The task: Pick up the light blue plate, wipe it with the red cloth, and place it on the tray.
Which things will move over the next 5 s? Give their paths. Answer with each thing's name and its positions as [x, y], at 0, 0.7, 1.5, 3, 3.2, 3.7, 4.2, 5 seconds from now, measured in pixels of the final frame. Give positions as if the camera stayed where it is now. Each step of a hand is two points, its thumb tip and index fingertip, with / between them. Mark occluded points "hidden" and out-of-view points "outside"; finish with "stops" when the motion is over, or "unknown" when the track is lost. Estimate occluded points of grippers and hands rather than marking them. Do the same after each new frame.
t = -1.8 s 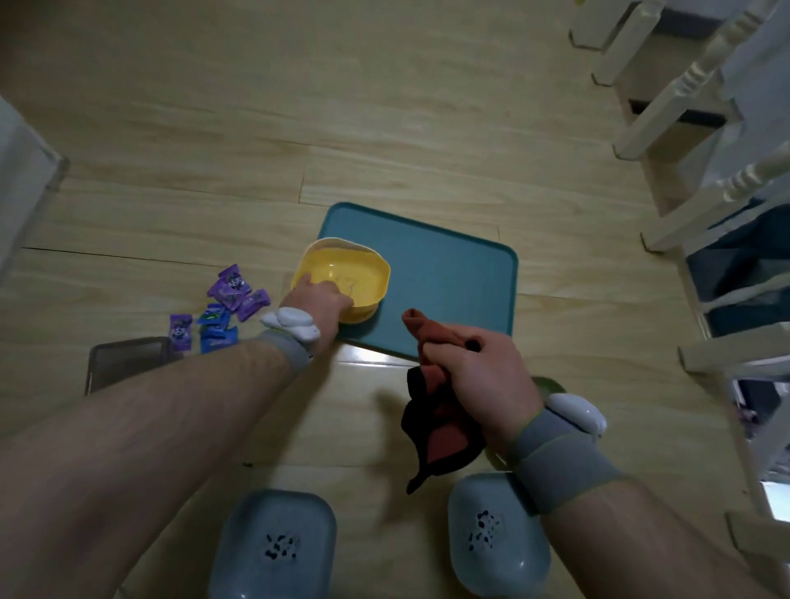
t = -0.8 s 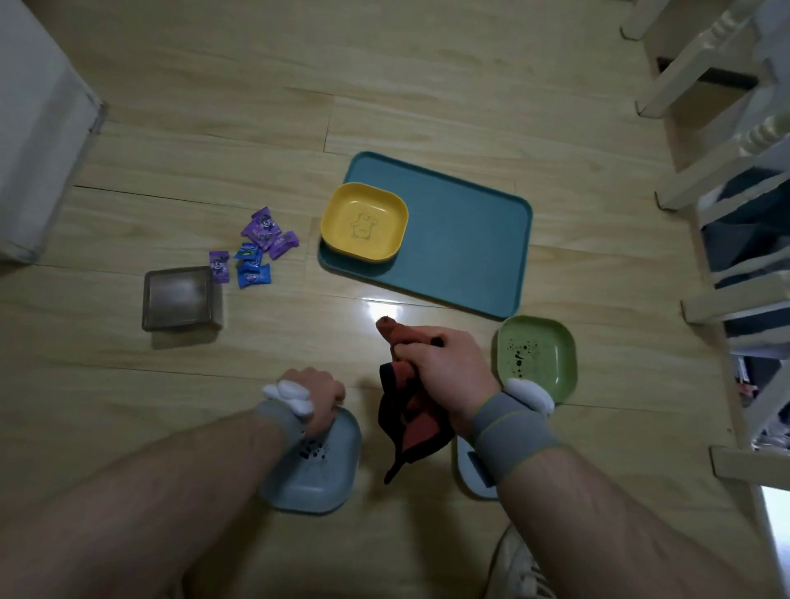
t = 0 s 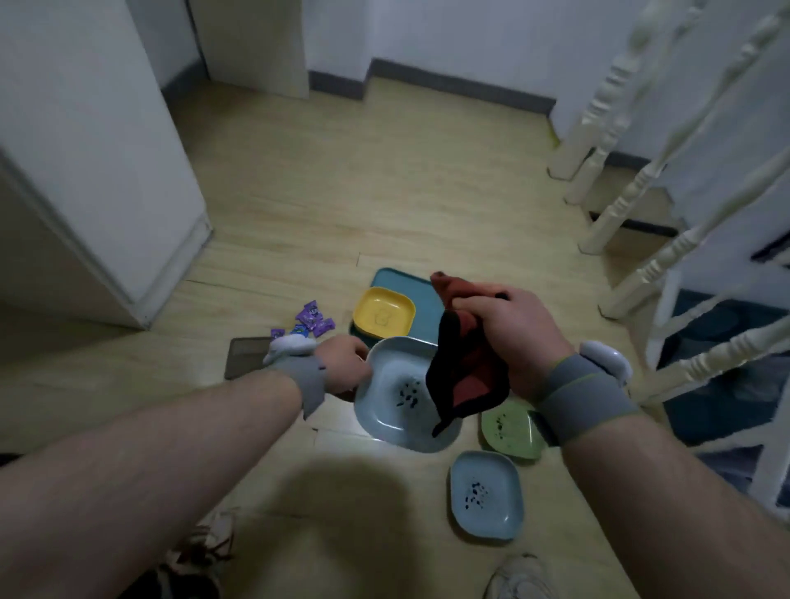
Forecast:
light blue plate: [405, 394] [348, 267] [408, 328] [419, 328] [407, 310] [396, 327] [409, 246] [400, 303]
red cloth with black trim: [464, 358] [523, 369] [473, 387] [425, 371] [386, 408] [404, 384] [392, 401] [376, 410]
left hand: [371, 371]/[372, 376] [310, 312]/[343, 291] [387, 302]/[429, 300] [357, 238]/[436, 274] [359, 236]/[416, 261] [356, 234]/[418, 276] [428, 316]/[403, 249] [358, 283]/[405, 255]
right hand: [447, 309]/[435, 296] [522, 291]/[498, 273] [459, 321]/[450, 330] [427, 381]/[399, 346] [387, 419]/[358, 380] [416, 414]/[380, 364] [402, 358]/[388, 349] [376, 408]/[361, 364]

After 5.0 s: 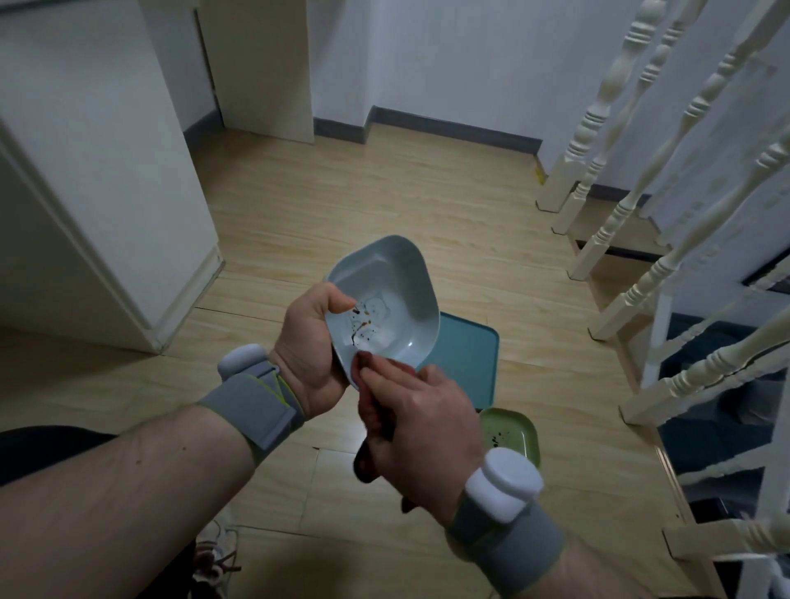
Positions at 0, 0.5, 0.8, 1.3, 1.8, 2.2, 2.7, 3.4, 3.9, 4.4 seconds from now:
light blue plate: [383, 309] [390, 322] [396, 305] [394, 303] [391, 315] [395, 310] [395, 366] [395, 374] [407, 350] [388, 349]
red cloth with black trim: [372, 414] [393, 398] [416, 383] [400, 378] [379, 405] [411, 392] [432, 380] [423, 365] [390, 387] [422, 396]
left hand: [356, 302]/[395, 279] [368, 315]/[404, 301] [376, 278]/[407, 289] [373, 305]/[411, 285] [367, 298]/[407, 297] [383, 291]/[410, 299] [375, 350]/[415, 331] [413, 317]/[443, 337] [398, 319]/[427, 340] [378, 295]/[428, 327]
right hand: [372, 411]/[359, 374] [392, 420]/[381, 382] [415, 379]/[404, 357] [399, 392]/[388, 345] [374, 413]/[370, 372] [414, 392]/[408, 376] [430, 379]/[412, 347] [423, 356]/[426, 341] [387, 403]/[386, 409] [429, 326]/[457, 313]

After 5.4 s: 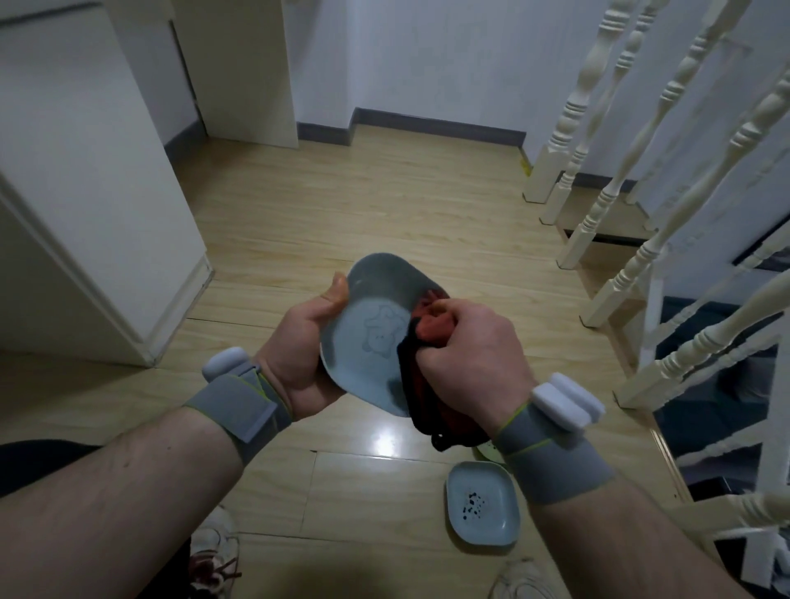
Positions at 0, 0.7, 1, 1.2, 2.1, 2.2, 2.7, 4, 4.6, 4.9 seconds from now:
light blue plate: [379, 331] [388, 326] [378, 356] [389, 327] [351, 292] [339, 281] [386, 332] [379, 393] [372, 301] [397, 322]
red cloth with black trim: [430, 373] [423, 408] [387, 358] [366, 387] [441, 395] [443, 400] [442, 412] [398, 347] [423, 341] [464, 378]
left hand: [343, 274]/[399, 298] [353, 273]/[407, 298] [377, 294]/[422, 320] [360, 285]/[400, 312] [310, 256]/[344, 261] [297, 254]/[331, 257] [367, 292]/[364, 284] [397, 341]/[419, 338] [329, 283]/[365, 284] [354, 294]/[390, 293]
right hand: [422, 341]/[413, 315] [398, 385]/[393, 390] [392, 364]/[382, 345] [370, 392]/[349, 389] [416, 369]/[409, 335] [420, 380]/[404, 320] [412, 375]/[421, 362] [399, 365]/[377, 318] [413, 346]/[412, 295] [470, 341]/[457, 300]

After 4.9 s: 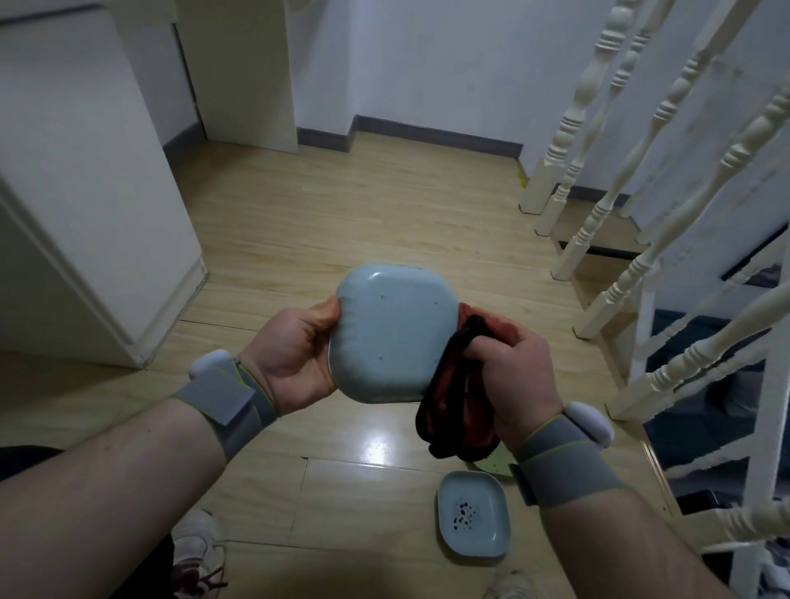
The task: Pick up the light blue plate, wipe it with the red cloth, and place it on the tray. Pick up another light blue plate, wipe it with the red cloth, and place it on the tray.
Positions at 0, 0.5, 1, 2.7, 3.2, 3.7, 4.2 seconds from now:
light blue plate: [393, 331] [373, 348] [366, 319] [375, 337] [375, 337] hidden hidden
light blue plate: [473, 515] [473, 515] [473, 515] [467, 489] [428, 407] [361, 332] [376, 318]
red cloth with black trim: [458, 389] [383, 371] [433, 389] [467, 399] [466, 359] [450, 374] [376, 331]
left hand: [351, 302]/[387, 302] [362, 321]/[395, 328] [374, 337]/[363, 351] [445, 461]/[441, 447] [394, 399]/[397, 396] [328, 356]/[360, 341] [360, 299]/[412, 327]
right hand: [465, 352]/[453, 311] [376, 378]/[356, 337] [428, 359]/[420, 343] [467, 380]/[458, 366] [464, 334]/[450, 316] [440, 327]/[426, 314] [367, 337]/[358, 305]

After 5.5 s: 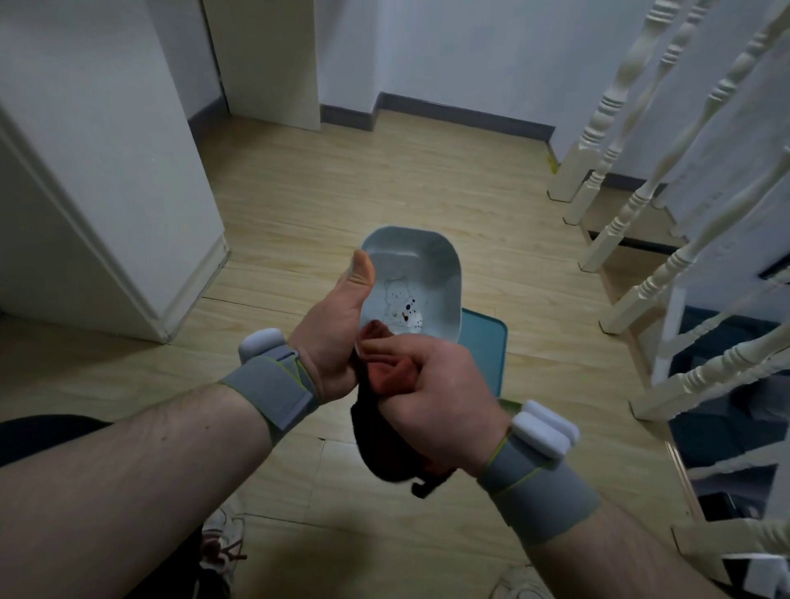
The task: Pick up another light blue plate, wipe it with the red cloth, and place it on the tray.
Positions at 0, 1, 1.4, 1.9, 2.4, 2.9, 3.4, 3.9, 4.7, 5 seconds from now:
light blue plate: [409, 291] [395, 289] [407, 283] [403, 303] [427, 304] [398, 327] [404, 338] [408, 311] [420, 294] [417, 313]
red cloth with black trim: [385, 395] [398, 368] [427, 358] [442, 347] [400, 355] [456, 372] [423, 326] [386, 354] [404, 384] [400, 370]
left hand: [371, 245]/[406, 268] [383, 294]/[426, 259] [390, 268]/[431, 265] [383, 285]/[428, 273] [395, 259]/[444, 305] [372, 261]/[442, 296] [385, 277]/[448, 307] [364, 250]/[427, 296] [378, 265]/[449, 304] [376, 260]/[438, 295]
right hand: [383, 386]/[353, 353] [396, 377]/[381, 354] [419, 358]/[414, 357] [438, 356]/[420, 340] [400, 371]/[373, 322] [468, 330]/[449, 306] [416, 360]/[421, 310] [392, 392]/[367, 360] [381, 382]/[374, 341] [409, 386]/[381, 361]

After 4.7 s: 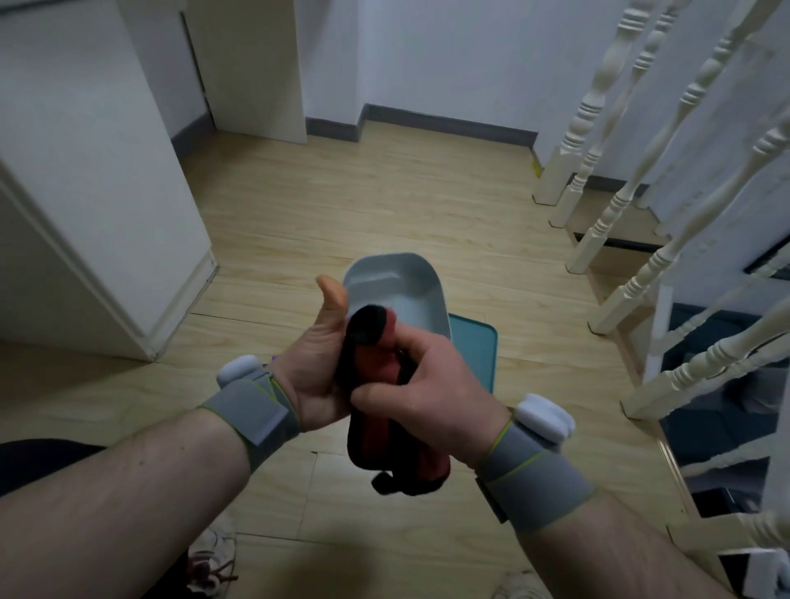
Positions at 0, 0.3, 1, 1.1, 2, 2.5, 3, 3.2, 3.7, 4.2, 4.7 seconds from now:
light blue plate: [397, 305] [396, 324] [386, 335] [394, 318] [389, 308] [400, 332] [391, 329] [402, 360] [399, 348] [397, 338] [361, 338]
red cloth with black trim: [384, 395] [382, 381] [395, 383] [391, 380] [393, 373] [402, 373] [381, 389] [428, 343] [424, 358] [386, 391] [461, 407]
left hand: [352, 279]/[429, 313] [351, 274]/[417, 305] [374, 295]/[401, 323] [392, 321]/[403, 320] [382, 313]/[406, 314] [374, 369]/[406, 357] [349, 384]/[399, 337] [367, 408]/[425, 370] [360, 398]/[421, 361] [358, 397]/[409, 355] [335, 354]/[351, 339]
right hand: [361, 394]/[354, 354] [392, 397]/[364, 373] [391, 403]/[393, 390] [383, 388]/[388, 388] [385, 378]/[390, 382] [406, 389]/[397, 373] [381, 406]/[360, 392] [427, 366]/[416, 350] [428, 379]/[418, 375] [382, 406]/[371, 397] [446, 379]/[444, 371]

